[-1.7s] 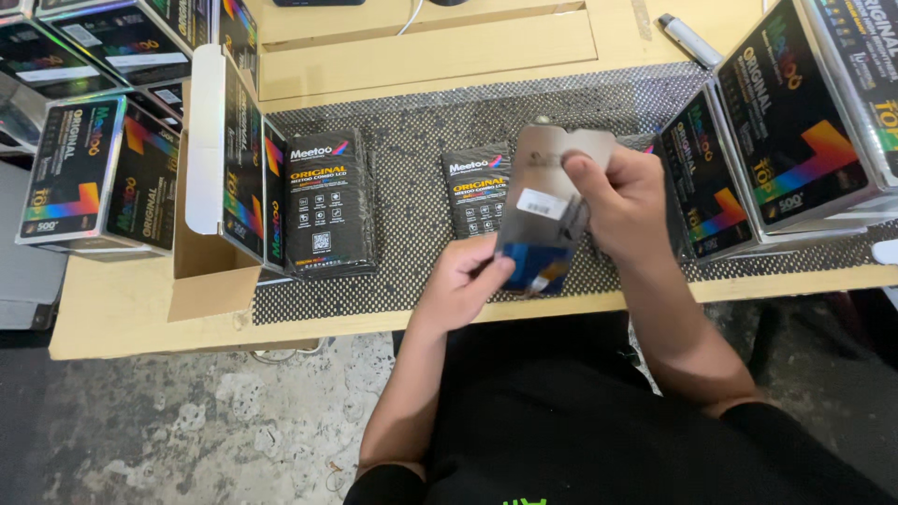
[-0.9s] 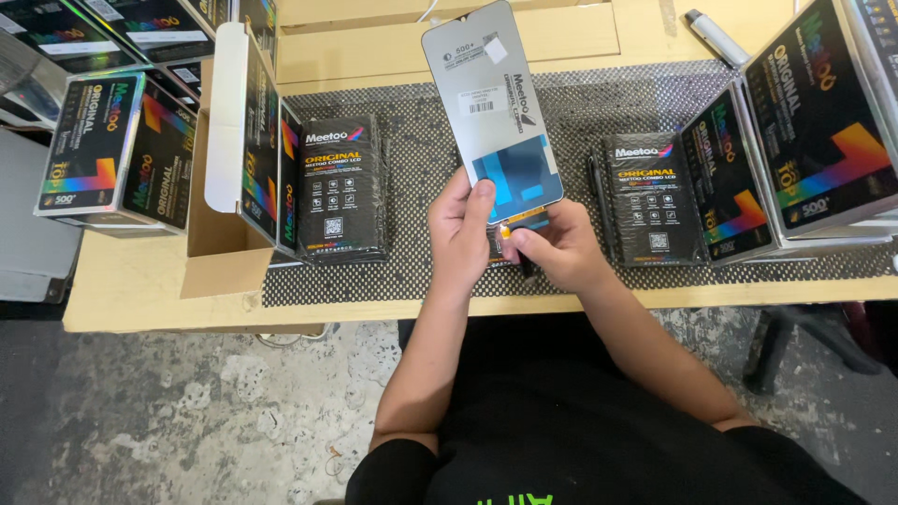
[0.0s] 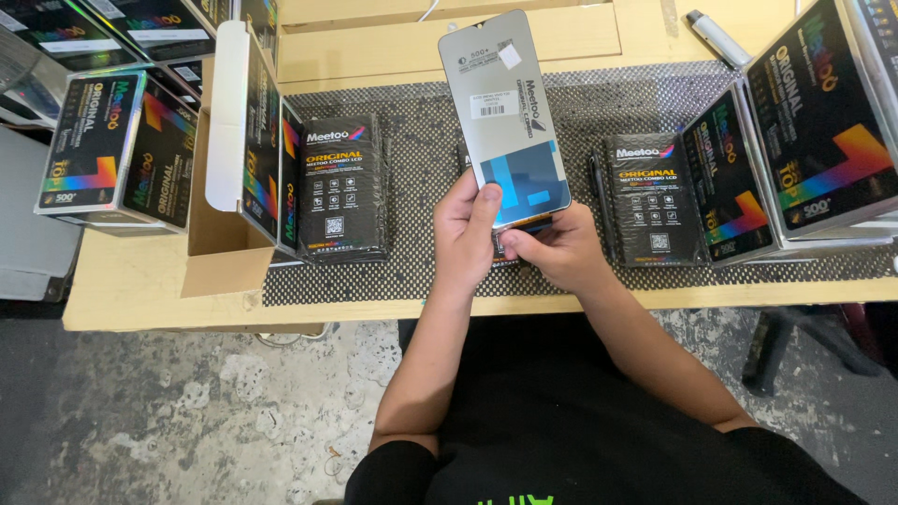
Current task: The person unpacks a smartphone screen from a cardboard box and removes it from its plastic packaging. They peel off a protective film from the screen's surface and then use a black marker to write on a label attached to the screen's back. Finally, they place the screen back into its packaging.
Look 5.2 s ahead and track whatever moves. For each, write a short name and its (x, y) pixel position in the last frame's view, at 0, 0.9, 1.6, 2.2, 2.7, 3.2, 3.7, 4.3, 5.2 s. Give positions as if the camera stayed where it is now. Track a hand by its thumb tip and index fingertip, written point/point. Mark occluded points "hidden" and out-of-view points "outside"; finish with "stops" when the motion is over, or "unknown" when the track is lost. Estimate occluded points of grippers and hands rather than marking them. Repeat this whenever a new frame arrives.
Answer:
smartphone screen with flex cable: (504, 119) (507, 120) (507, 117) (499, 112) (505, 119) (506, 119) (489, 111) (477, 110) (481, 110)
left hand: (494, 184)/(513, 178) (498, 185)/(515, 188) (495, 183)/(515, 176) (481, 184)/(503, 177) (488, 192)/(510, 187) (491, 195)/(516, 177) (472, 183)/(501, 166) (461, 175)/(483, 147) (469, 178)/(489, 157)
right hand: (506, 235)/(506, 236) (509, 229)/(507, 248) (543, 227)/(511, 223) (512, 224)/(501, 226) (510, 228)/(500, 222) (499, 237)/(498, 235) (498, 226)/(497, 239) (515, 286)/(515, 295) (551, 342)/(548, 331)

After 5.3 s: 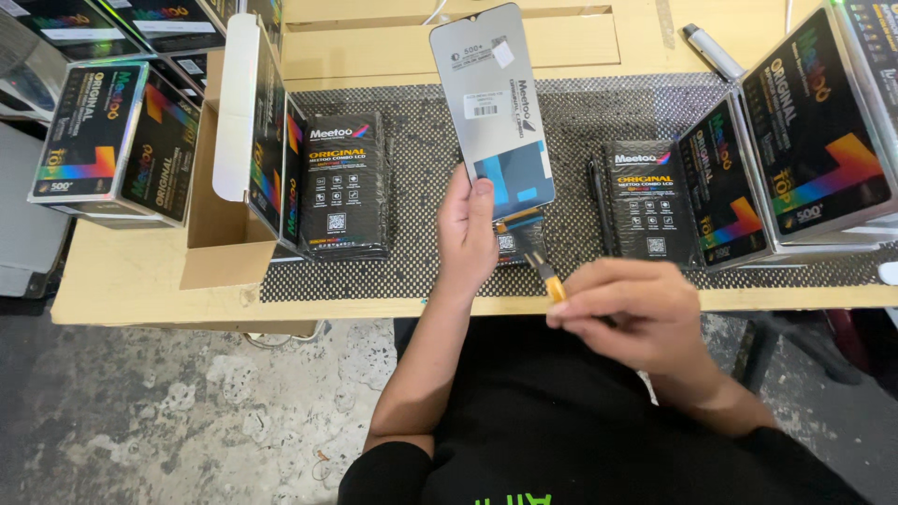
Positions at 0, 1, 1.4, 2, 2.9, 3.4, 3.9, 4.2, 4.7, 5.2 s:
smartphone screen with flex cable: (492, 111) (531, 131) (532, 131) (536, 135) (536, 138) (509, 125) (535, 122) (544, 122) (531, 160) (535, 196)
left hand: (478, 181)/(499, 160) (503, 206)/(518, 178) (504, 207)/(521, 176) (503, 208)/(524, 183) (540, 223)/(527, 183) (527, 186)/(512, 153) (519, 185)/(520, 146) (555, 211)/(521, 150) (519, 252)/(509, 206) (526, 269)/(526, 253)
right hand: (554, 327)/(551, 316) (544, 238)/(546, 235) (547, 241)/(552, 228) (553, 212)/(551, 203) (551, 183)/(554, 128) (528, 175)/(527, 136) (524, 176)/(544, 114) (549, 162)/(551, 113) (559, 187)/(556, 144) (578, 149)/(573, 132)

